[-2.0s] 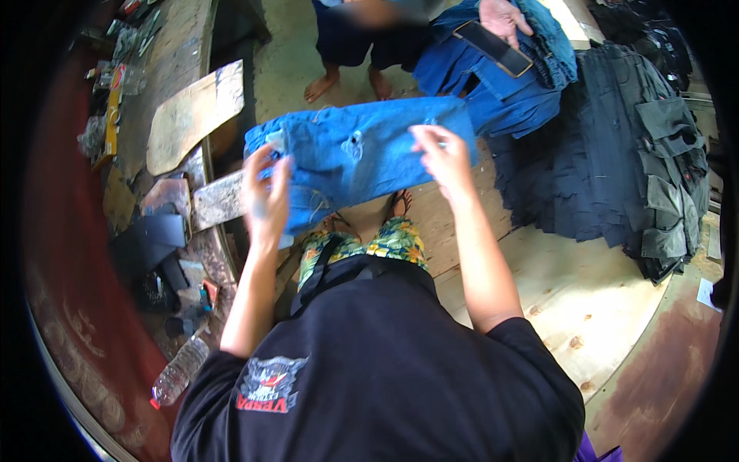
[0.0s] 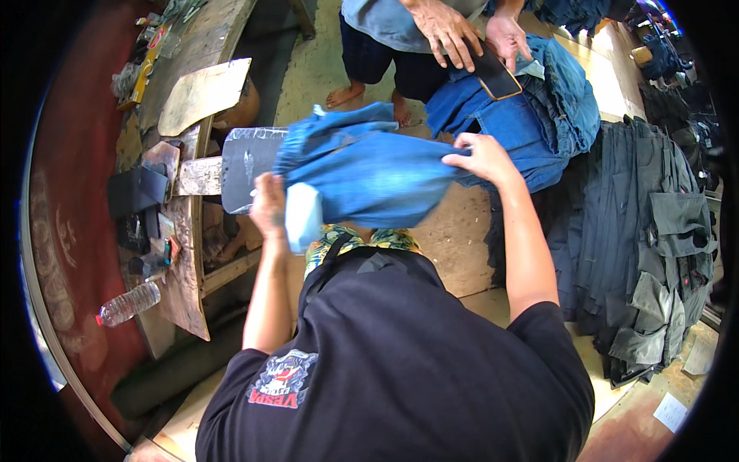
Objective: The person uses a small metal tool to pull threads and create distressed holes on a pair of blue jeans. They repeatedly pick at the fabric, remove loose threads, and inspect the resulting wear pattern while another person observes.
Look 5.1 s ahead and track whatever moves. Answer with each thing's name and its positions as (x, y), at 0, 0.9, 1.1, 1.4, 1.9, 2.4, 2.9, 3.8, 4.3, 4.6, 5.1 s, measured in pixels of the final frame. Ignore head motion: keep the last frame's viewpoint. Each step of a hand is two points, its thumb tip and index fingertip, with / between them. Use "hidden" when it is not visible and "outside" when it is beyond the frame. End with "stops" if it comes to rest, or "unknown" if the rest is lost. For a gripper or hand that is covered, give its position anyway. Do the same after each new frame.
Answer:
blue jeans with elastic waistband: (358, 176) (343, 174) (384, 175) (372, 174) (392, 176) (372, 158) (411, 169) (344, 170) (346, 170) (345, 169) (349, 174)
small metal tool with white grip: hidden (460, 222) (507, 231) (499, 233) (529, 219) (347, 214) (563, 236) hidden hidden hidden hidden
left hand: (279, 177)/(271, 176) (424, 212)/(442, 187) (452, 218)/(474, 187) (456, 229)/(470, 188) (355, 199)/(334, 167) (292, 182)/(284, 176) (293, 174)/(278, 171) (210, 174)/(200, 168) (298, 185)/(268, 161) (301, 195)/(267, 164) (301, 186)/(274, 159)
right hand: (445, 162)/(460, 153) (471, 190)/(468, 194) (533, 217)/(521, 213) (529, 214)/(516, 208) (551, 193)/(549, 187) (342, 214)/(338, 191) (587, 216)/(585, 211) (491, 206)/(489, 208) (507, 205)/(504, 209) (498, 208)/(495, 211) (495, 212)/(495, 212)

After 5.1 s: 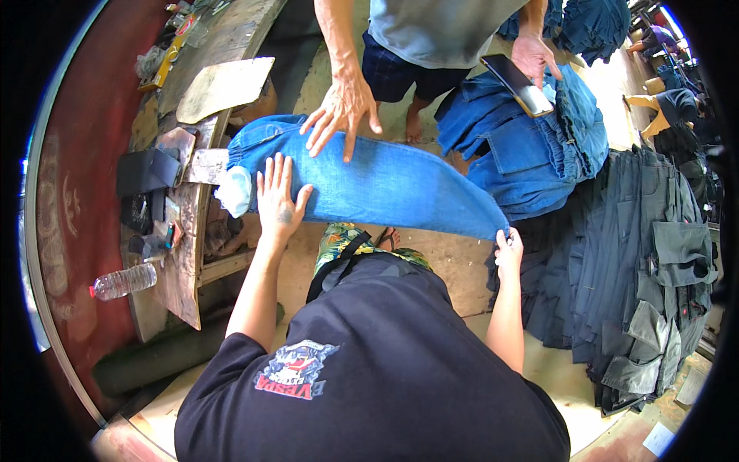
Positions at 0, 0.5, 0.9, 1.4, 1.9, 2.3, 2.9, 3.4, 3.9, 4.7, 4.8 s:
blue jeans with elastic waistband: (358, 182) (335, 173) stops
left hand: (310, 187)/(286, 158) (275, 159)/(274, 144) (282, 148)/(282, 135) (279, 147)/(280, 139) (335, 137)/(338, 126) (332, 136)/(333, 132) (329, 134)/(330, 129) (332, 134)/(331, 131) (337, 133)/(337, 130) (306, 183)/(298, 142) (306, 184)/(297, 141)
right hand: (498, 232)/(498, 232) (462, 200)/(465, 183) (340, 215)/(350, 185) (335, 215)/(353, 182) (330, 217)/(348, 183) (327, 223)/(343, 182) (337, 225)/(344, 184) (338, 224)/(348, 182) (323, 217)/(345, 173) stops

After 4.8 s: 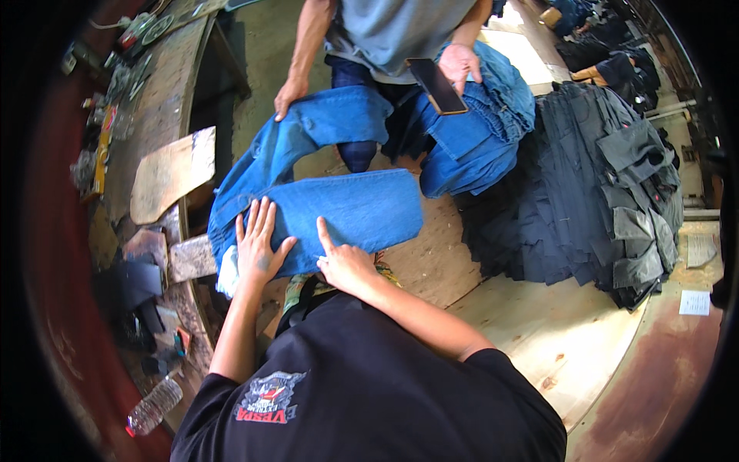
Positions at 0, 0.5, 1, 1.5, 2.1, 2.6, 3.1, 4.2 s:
right hand: (321, 265)/(326, 218) (317, 266)/(320, 218) (325, 267)/(318, 219) (327, 268)/(319, 219) (327, 266)/(320, 218) (327, 266)/(319, 217) (327, 266)/(320, 217) (347, 267)/(340, 227)

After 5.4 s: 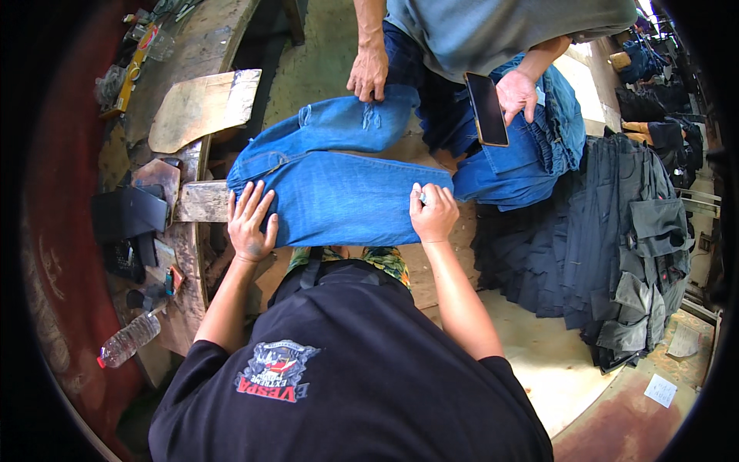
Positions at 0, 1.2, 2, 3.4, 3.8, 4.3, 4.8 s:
small metal tool with white grip: (423, 198) (422, 196) (421, 194) (363, 253) (359, 252) stops
right hand: (416, 184)/(425, 200) (416, 183)/(425, 198) (415, 183)/(423, 195) (359, 255)/(375, 205) stops

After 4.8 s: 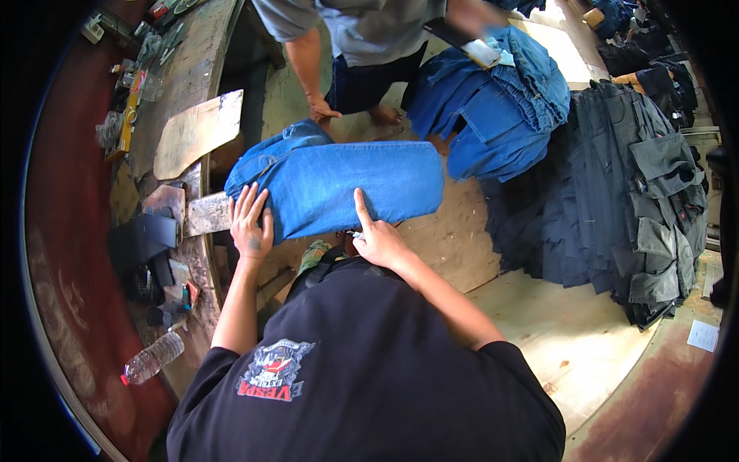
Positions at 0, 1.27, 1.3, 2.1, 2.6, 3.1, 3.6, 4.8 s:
black smartphone in yellow case: (464, 43) (464, 43) (464, 43) (464, 43) (464, 43) (464, 43) (502, 72) (527, 152)
left hand: (265, 210)/(265, 190) (265, 198)/(262, 188) (265, 199)/(263, 188) (263, 200)/(262, 189) (263, 190)/(263, 183) (531, 126)/(542, 110) (504, 83)/(513, 52) (523, 174)/(534, 117)
right hand: (359, 239)/(363, 187) (370, 237)/(362, 188) (370, 236)/(362, 188) (367, 235)/(360, 187) (365, 234)/(356, 187) (359, 237)/(333, 190) (318, 255)/(298, 226) (352, 230)/(332, 215)

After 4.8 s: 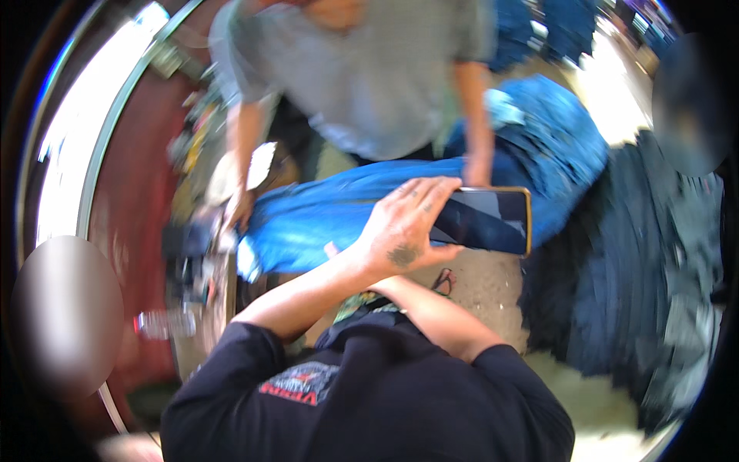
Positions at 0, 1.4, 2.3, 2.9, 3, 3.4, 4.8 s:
blue jeans with elastic waistband: (329, 214) (329, 214) (329, 214) (329, 214) (329, 214) (329, 214) (338, 234)
small metal tool with white grip: hidden hidden (362, 274) (364, 272) (365, 272) (363, 273) (336, 277)
black smartphone in yellow case: (476, 219) (231, 234) (225, 271) (223, 273) stops
left hand: (451, 243)/(454, 178) (245, 245)/(224, 241) (239, 277)/(220, 282) (242, 276)/(219, 283) (243, 277)/(218, 283) (246, 289)/(214, 289) (355, 204)/(352, 203)
right hand: (332, 276)/(322, 260) (355, 283)/(361, 237) (357, 280)/(362, 234) (362, 279)/(362, 231) (362, 279)/(363, 231) (360, 279)/(360, 232) (334, 280)/(343, 238)

